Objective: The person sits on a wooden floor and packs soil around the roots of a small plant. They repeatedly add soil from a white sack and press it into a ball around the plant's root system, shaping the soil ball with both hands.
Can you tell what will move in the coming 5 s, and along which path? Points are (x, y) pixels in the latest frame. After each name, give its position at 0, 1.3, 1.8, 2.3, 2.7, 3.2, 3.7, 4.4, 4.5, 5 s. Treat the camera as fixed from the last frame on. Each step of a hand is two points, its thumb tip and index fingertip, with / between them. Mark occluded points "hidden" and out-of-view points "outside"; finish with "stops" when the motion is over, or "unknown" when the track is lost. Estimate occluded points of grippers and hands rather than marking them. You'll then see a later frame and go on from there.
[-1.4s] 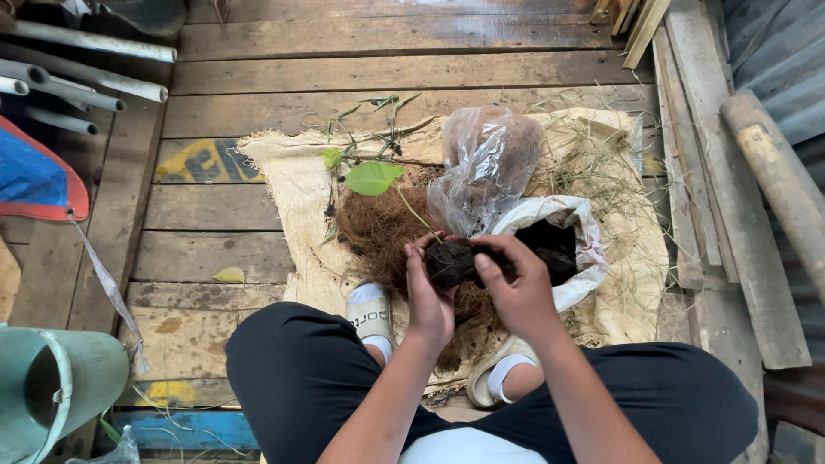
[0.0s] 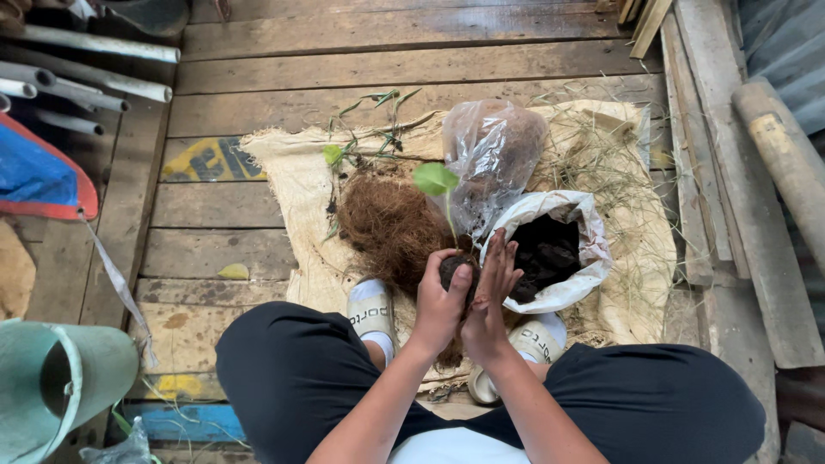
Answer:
small green plant with soil ball: (458, 272) (458, 272) (468, 266) (471, 278) (469, 291) (473, 277) (460, 274) (443, 274) (443, 274) (454, 262)
left hand: (467, 268)/(460, 256) (446, 272)/(457, 243) (433, 259)/(453, 232) (453, 284)/(469, 242) (459, 289)/(473, 248) (463, 287)/(479, 255) (447, 276)/(465, 251) (399, 260)/(442, 250) (398, 259)/(443, 251) (448, 250)/(449, 235)
right hand: (483, 295)/(499, 238) (491, 276)/(477, 228) (469, 275)/(472, 244) (474, 284)/(471, 264) (494, 291)/(467, 264) (495, 274)/(482, 262) (494, 286)/(495, 235) (477, 276)/(467, 245) (482, 279)/(464, 245) (520, 251)/(496, 232)

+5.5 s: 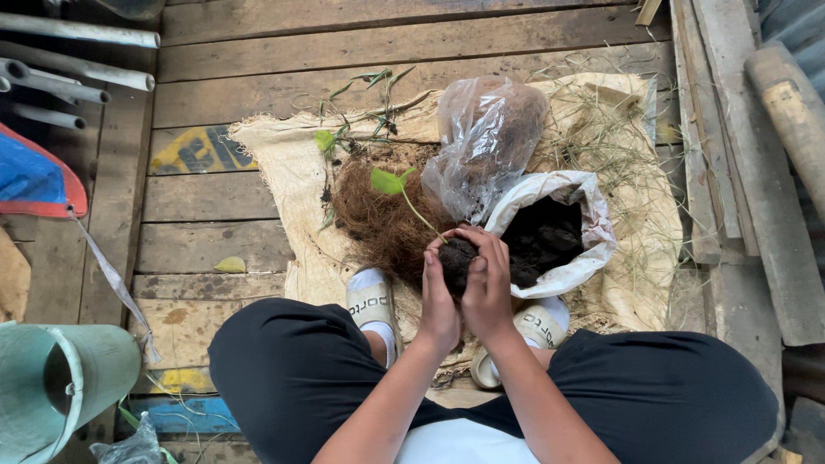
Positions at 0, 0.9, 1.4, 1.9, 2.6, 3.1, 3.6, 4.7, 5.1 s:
left hand: (423, 252)/(455, 235) (440, 252)/(459, 247) (443, 248)/(451, 235) (443, 250)/(444, 236) (450, 254)/(452, 241) (422, 247)/(442, 233) (395, 244)/(442, 234) (393, 246)/(439, 239) (413, 244)/(445, 238)
right hand: (478, 256)/(461, 235) (474, 261)/(467, 246) (469, 250)/(464, 250) (471, 261)/(466, 239) (465, 267)/(460, 253) (480, 258)/(475, 225) (463, 262)/(469, 221) (474, 254)/(485, 221) (499, 241)/(492, 219)

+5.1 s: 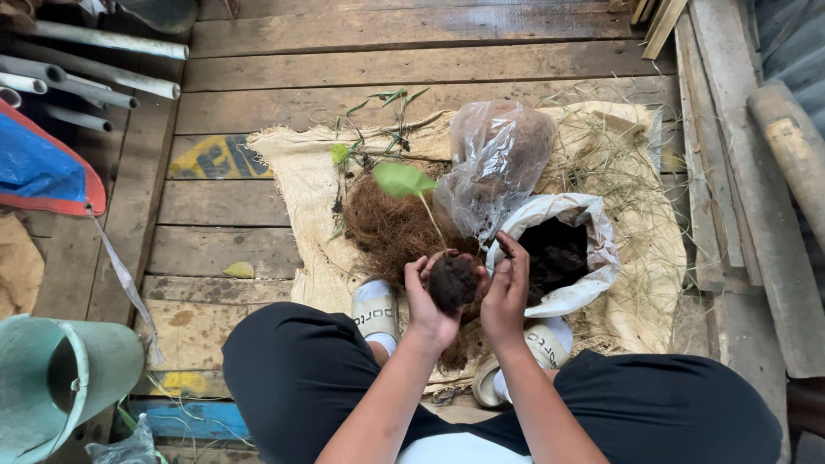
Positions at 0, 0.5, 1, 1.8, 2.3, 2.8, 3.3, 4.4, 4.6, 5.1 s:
small green plant with soil ball: (452, 281) (452, 280) (414, 266) (439, 267) (498, 266) (482, 291) (479, 293) (505, 284) (503, 286) (504, 279)
left hand: (421, 257)/(452, 253) (423, 248)/(445, 255) (373, 247)/(412, 244) (373, 253)/(435, 234) (449, 263)/(460, 237) (449, 266)/(450, 229) (467, 275)/(452, 237) (496, 301)/(484, 240) (499, 303)/(478, 241) (489, 283)/(480, 242)
right hand: (506, 259)/(499, 237) (524, 257)/(502, 239) (470, 284)/(462, 258) (437, 298)/(460, 254) (529, 274)/(507, 237) (506, 268)/(478, 270) (491, 269)/(474, 280) (547, 254)/(509, 261) (538, 256)/(503, 267) (552, 255)/(501, 261)

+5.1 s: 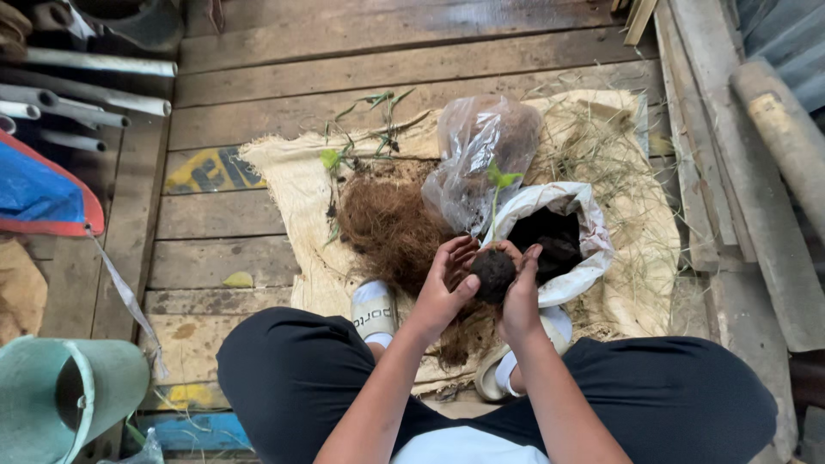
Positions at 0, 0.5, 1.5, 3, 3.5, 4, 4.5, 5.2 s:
small green plant with soil ball: (491, 275) (493, 266) (466, 264) (468, 254) (443, 267) (454, 272) (449, 272) (441, 257)
left hand: (476, 279)/(467, 239) (484, 277)/(469, 239) (447, 251)/(442, 231) (452, 250)/(455, 239) (394, 249)/(443, 245) (401, 250)/(458, 252) (397, 250)/(429, 230) (425, 240)/(438, 235)
right hand: (537, 248)/(488, 257) (533, 250)/(493, 252) (476, 253)/(474, 238) (497, 244)/(478, 225) (501, 248)/(477, 221) (507, 239)/(477, 225) (475, 253)/(450, 245) (473, 277)/(458, 227)

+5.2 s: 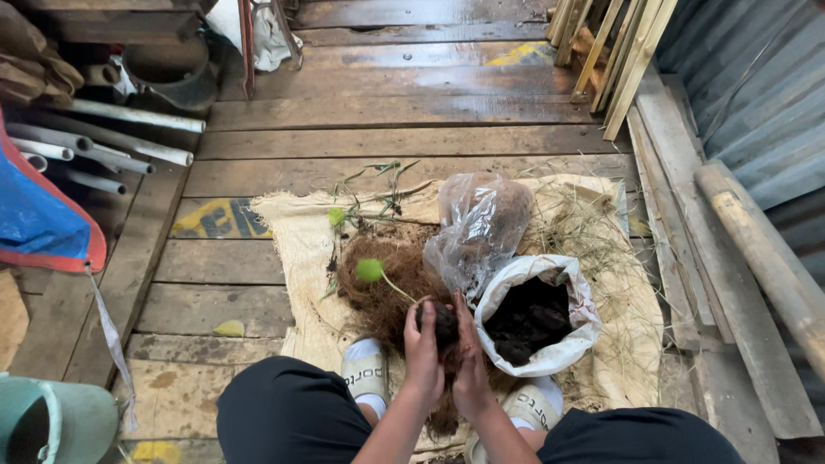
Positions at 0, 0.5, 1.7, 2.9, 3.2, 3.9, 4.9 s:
small green plant with soil ball: (440, 322) (427, 317) (442, 329) (428, 320) (426, 318) (422, 318) (403, 311)
left hand: (425, 305)/(435, 299) (398, 301)/(419, 292) (423, 303)/(446, 309) (395, 299)/(426, 298) (393, 302)/(419, 295) (391, 301)/(414, 294) (364, 300)/(392, 288)
right hand: (472, 344)/(456, 294) (451, 333)/(451, 320) (451, 337)/(456, 321) (450, 338)/(450, 325) (448, 341)/(449, 327) (456, 341)/(461, 330) (465, 328)/(474, 325)

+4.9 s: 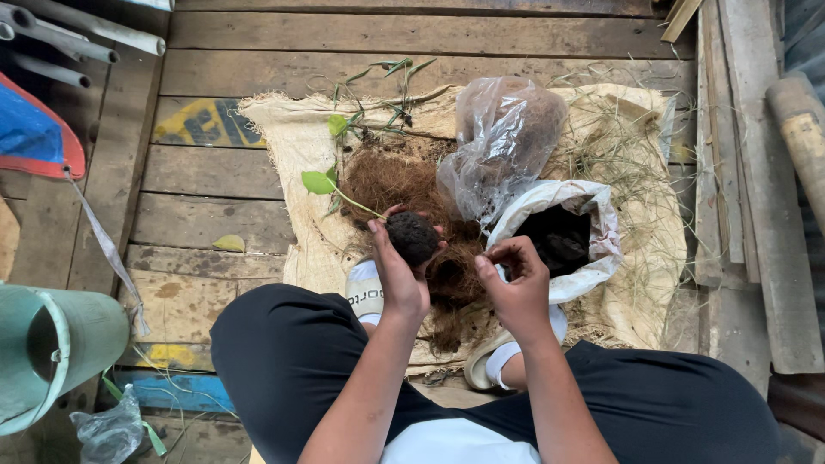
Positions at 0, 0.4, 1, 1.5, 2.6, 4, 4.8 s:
small green plant with soil ball: (412, 237) (456, 259) (467, 277) (477, 275) (503, 265) (494, 267) (497, 260)
left hand: (369, 224)/(401, 211) (421, 227)/(459, 231) (420, 251)/(453, 221) (399, 255)/(450, 214) (502, 273)/(502, 249) (490, 270)/(477, 224) (431, 240)/(460, 229)
right hand: (481, 258)/(491, 255) (525, 243)/(500, 223) (510, 265)/(465, 235) (460, 274)/(469, 255) (539, 249)/(504, 244) (531, 247)/(489, 245) (483, 258)/(496, 239)

